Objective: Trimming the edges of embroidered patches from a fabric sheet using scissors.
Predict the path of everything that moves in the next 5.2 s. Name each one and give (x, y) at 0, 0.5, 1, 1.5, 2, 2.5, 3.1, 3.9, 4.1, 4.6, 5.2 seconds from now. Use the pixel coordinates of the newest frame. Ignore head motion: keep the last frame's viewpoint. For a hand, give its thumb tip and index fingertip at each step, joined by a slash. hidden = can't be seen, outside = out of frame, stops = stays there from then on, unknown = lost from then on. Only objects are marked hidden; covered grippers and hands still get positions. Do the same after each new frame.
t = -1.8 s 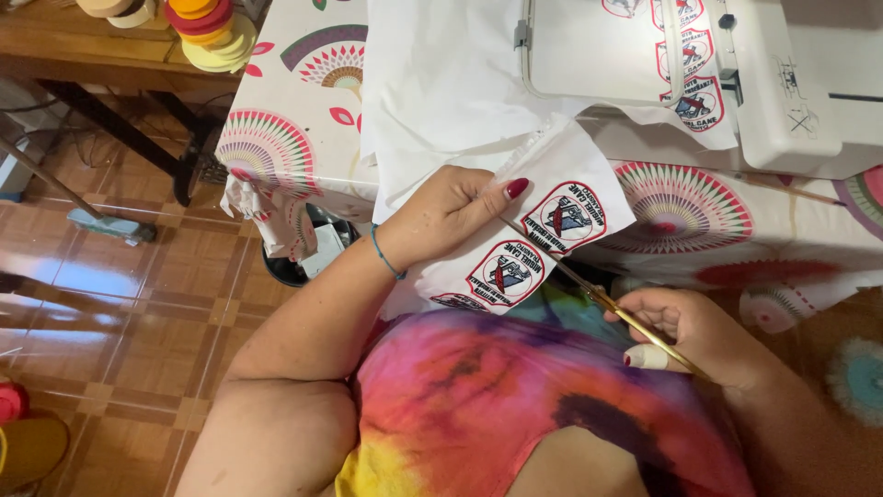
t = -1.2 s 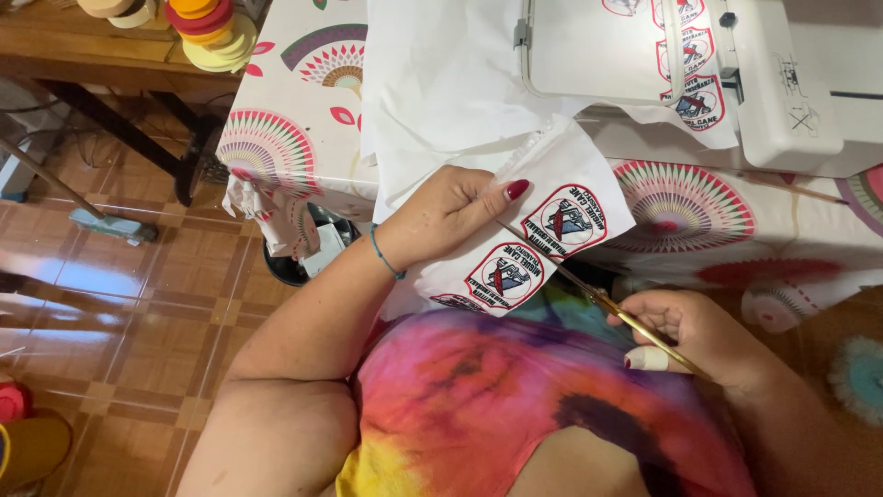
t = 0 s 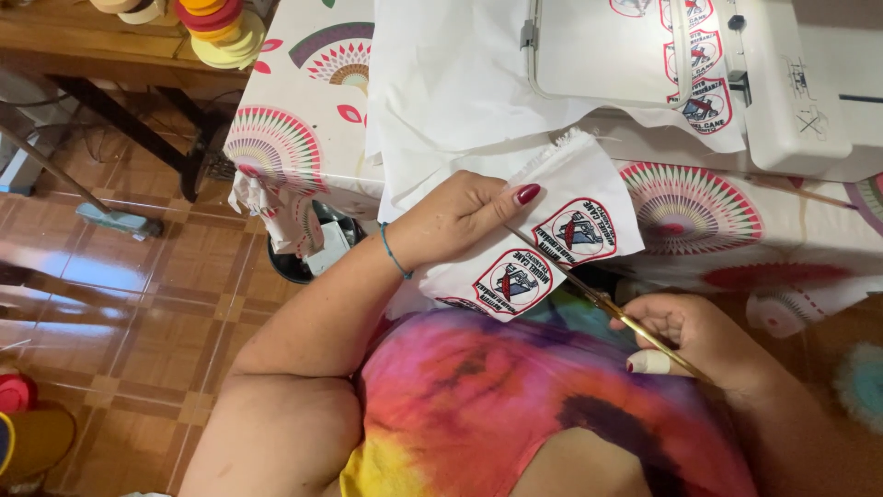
gold-handled scissors: (600, 300) (598, 298) (597, 293) (595, 294) (598, 290) (599, 285) (599, 284) (613, 281) (614, 272) (623, 249) (499, 219)
white fabric sheet with embroidered patches: (538, 235) (539, 236) (542, 236) (539, 236) (553, 236) (551, 236) (548, 239) (522, 251) (521, 248) (517, 228) (424, 197)
left hand: (531, 195)/(481, 222) (532, 195)/(487, 220) (541, 222)/(550, 229) (539, 224)/(540, 218) (538, 257)/(530, 259) (546, 259)/(550, 244) (543, 257)/(554, 240) (486, 268)/(467, 277) (493, 266)/(486, 269) (459, 258)/(466, 229) (383, 246)/(379, 226)
right hand: (626, 368)/(614, 328) (629, 365)/(610, 325) (625, 362)/(606, 325) (623, 362)/(611, 329) (623, 360)/(615, 315) (618, 357)/(610, 305) (616, 353)/(614, 313) (627, 352)/(613, 311) (621, 341)/(609, 303) (617, 315)/(612, 284) (518, 272)/(512, 258)

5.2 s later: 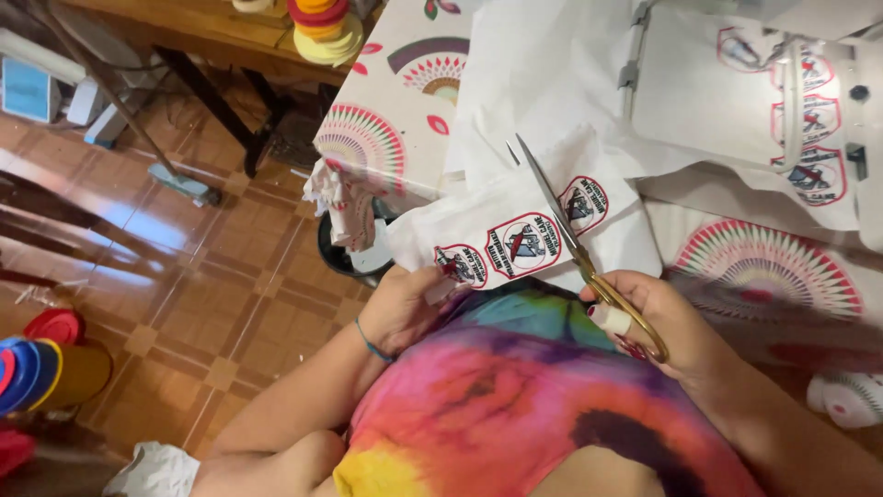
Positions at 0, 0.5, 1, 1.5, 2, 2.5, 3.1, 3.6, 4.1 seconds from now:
gold-handled scissors: (581, 258) (552, 258) (553, 271) (558, 292) (543, 278) stops
white fabric sheet with embroidered patches: (510, 224) (493, 222) (484, 201) (495, 183) (505, 190) (501, 187) (503, 192) (513, 197) (513, 196)
left hand: (462, 266)/(459, 244) (466, 244)/(464, 231) (453, 233)/(451, 232) (477, 221)/(478, 215) (482, 226)/(480, 219) (479, 226)/(476, 220) (480, 230)/(478, 222) (486, 234)/(482, 229) (490, 232)/(486, 229)
right hand: (593, 316)/(586, 300) (554, 293)/(552, 291) (571, 314)/(565, 308) (570, 352)/(557, 319) (557, 334)/(550, 307) (558, 335)/(551, 312) (557, 340)/(554, 316) (556, 335)/(549, 312) (555, 332)/(549, 313)

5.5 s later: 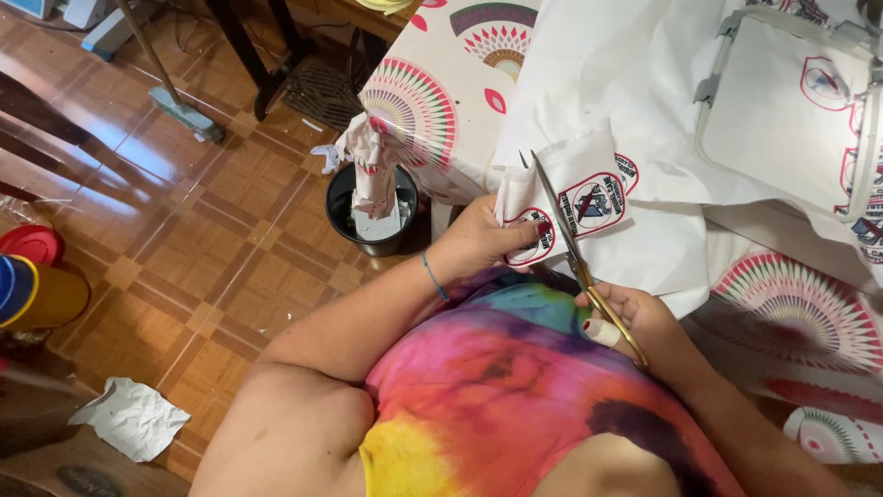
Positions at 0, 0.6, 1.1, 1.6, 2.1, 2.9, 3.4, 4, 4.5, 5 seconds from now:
white fabric sheet with embroidered patches: (571, 189) (571, 189) (570, 196) (557, 197) (569, 164) (588, 175) (583, 173) (588, 177) (594, 185) (600, 182)
left hand: (543, 226)/(540, 221) (547, 232)/(544, 226) (546, 243)/(544, 236) (531, 219)/(525, 206) (523, 191)/(529, 182) (525, 214)/(529, 215) (525, 218)/(528, 217) (533, 218)/(533, 215) (541, 224)/(539, 220) (547, 224)/(543, 223)
right hand: (583, 329)/(578, 309) (579, 325)/(576, 306) (573, 320)/(566, 296) (579, 310)/(573, 299) (583, 321)/(572, 300) (579, 332)/(580, 284) (581, 329)/(577, 294) (582, 331)/(578, 299) (587, 330)/(582, 301) (585, 323)/(579, 303)

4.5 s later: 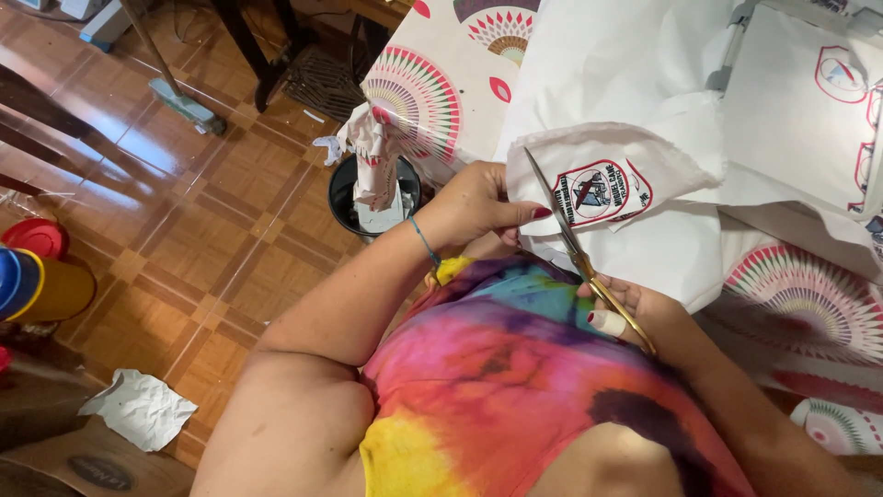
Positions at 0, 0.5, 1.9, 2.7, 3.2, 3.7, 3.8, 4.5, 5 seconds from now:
gold-handled scissors: (582, 262) (581, 254) (583, 258) (581, 256) (579, 252) (578, 255) (576, 253) (577, 253) (746, 313)
white fabric sheet with embroidered patches: (600, 175) (606, 172) (603, 171) (606, 180) (604, 186) (604, 190) (605, 188) (608, 194) (566, 188)
left hand: (546, 216)/(544, 211) (552, 215)/(547, 214) (546, 207)/(544, 208) (541, 206)/(538, 210) (543, 217)/(542, 219) (541, 221)/(540, 222) (539, 222)/(539, 223) (536, 210)/(535, 201) (472, 143)/(488, 139)
right hand: (591, 323)/(587, 294) (589, 316)/(583, 295) (589, 323)/(586, 303) (588, 314)/(591, 307) (581, 308)/(578, 302) (583, 318)/(579, 295) (581, 319)/(577, 293) (592, 320)/(584, 303) (727, 391)/(731, 323)

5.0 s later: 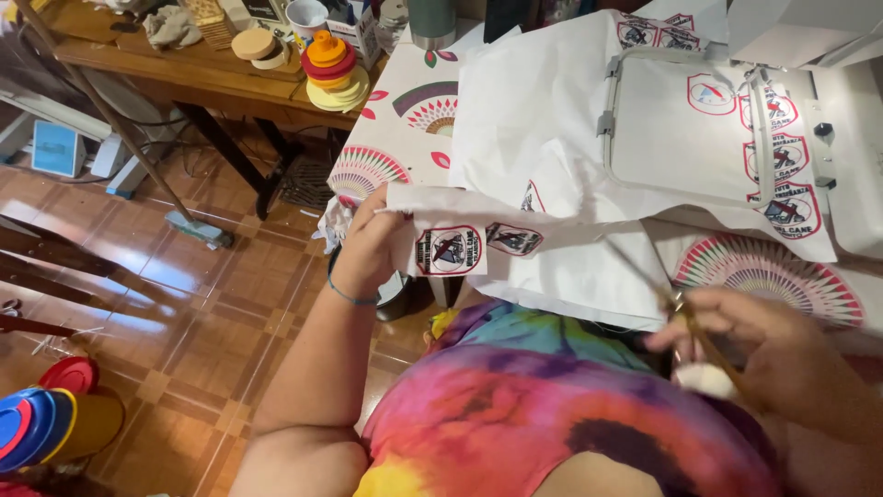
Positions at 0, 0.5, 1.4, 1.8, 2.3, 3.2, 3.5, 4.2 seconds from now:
gold-handled scissors: (676, 302) (553, 157) (568, 135) (662, 302) (647, 328) (597, 292) stops
white fabric sheet with embroidered patches: (490, 231) (465, 210) (501, 209) (505, 193) (503, 175) (500, 195) (498, 197) (508, 198)
left hand: (405, 212)/(418, 206) (421, 125)/(417, 123) (494, 238)/(501, 241) (498, 210)/(501, 219) (492, 188)/(501, 172) (519, 223)/(525, 208) (517, 224)/(524, 212) (529, 234)/(535, 232)
right hand: (680, 377)/(669, 315) (546, 240)/(557, 176) (549, 205)/(566, 174) (677, 386)/(654, 326) (667, 394)/(650, 356) (607, 348)/(597, 323) stops

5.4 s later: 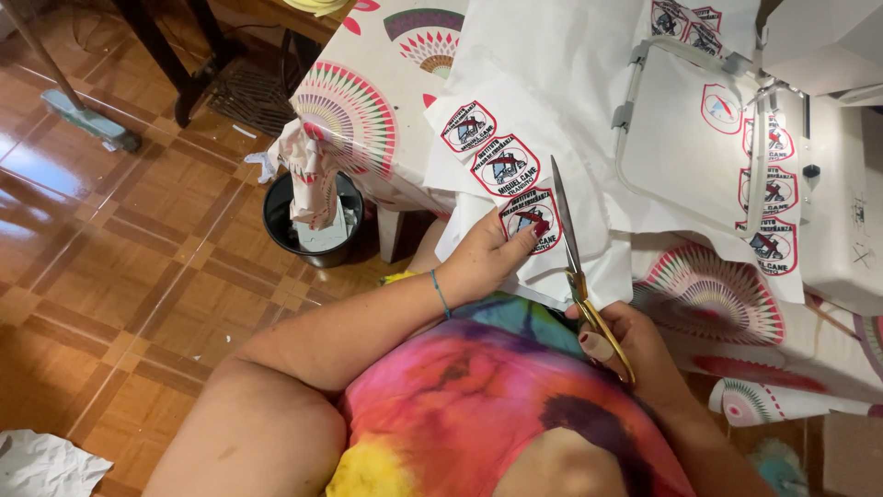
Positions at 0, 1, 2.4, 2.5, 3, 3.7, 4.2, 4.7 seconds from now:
white fabric sheet with embroidered patches: (524, 173) (532, 164) (529, 191) (535, 195) (536, 193) (546, 184) (546, 184) (532, 200)
cut-out embroidered patch: hidden hidden hidden hidden hidden (529, 289) (355, 100) (359, 96)
left hand: (541, 223)/(542, 231) (544, 229)/(555, 228) (532, 218)/(541, 206) (541, 226)/(550, 213) (542, 224)/(551, 215) (538, 252)/(541, 250) (348, 59)/(333, 56) (513, 202)/(524, 197)
right hand: (580, 336)/(567, 317) (572, 331)/(582, 326) (569, 346)/(579, 331) (572, 346)/(577, 330) (571, 343)/(580, 329) (574, 332)/(582, 328) (577, 319)/(563, 310) (569, 332)/(553, 322)

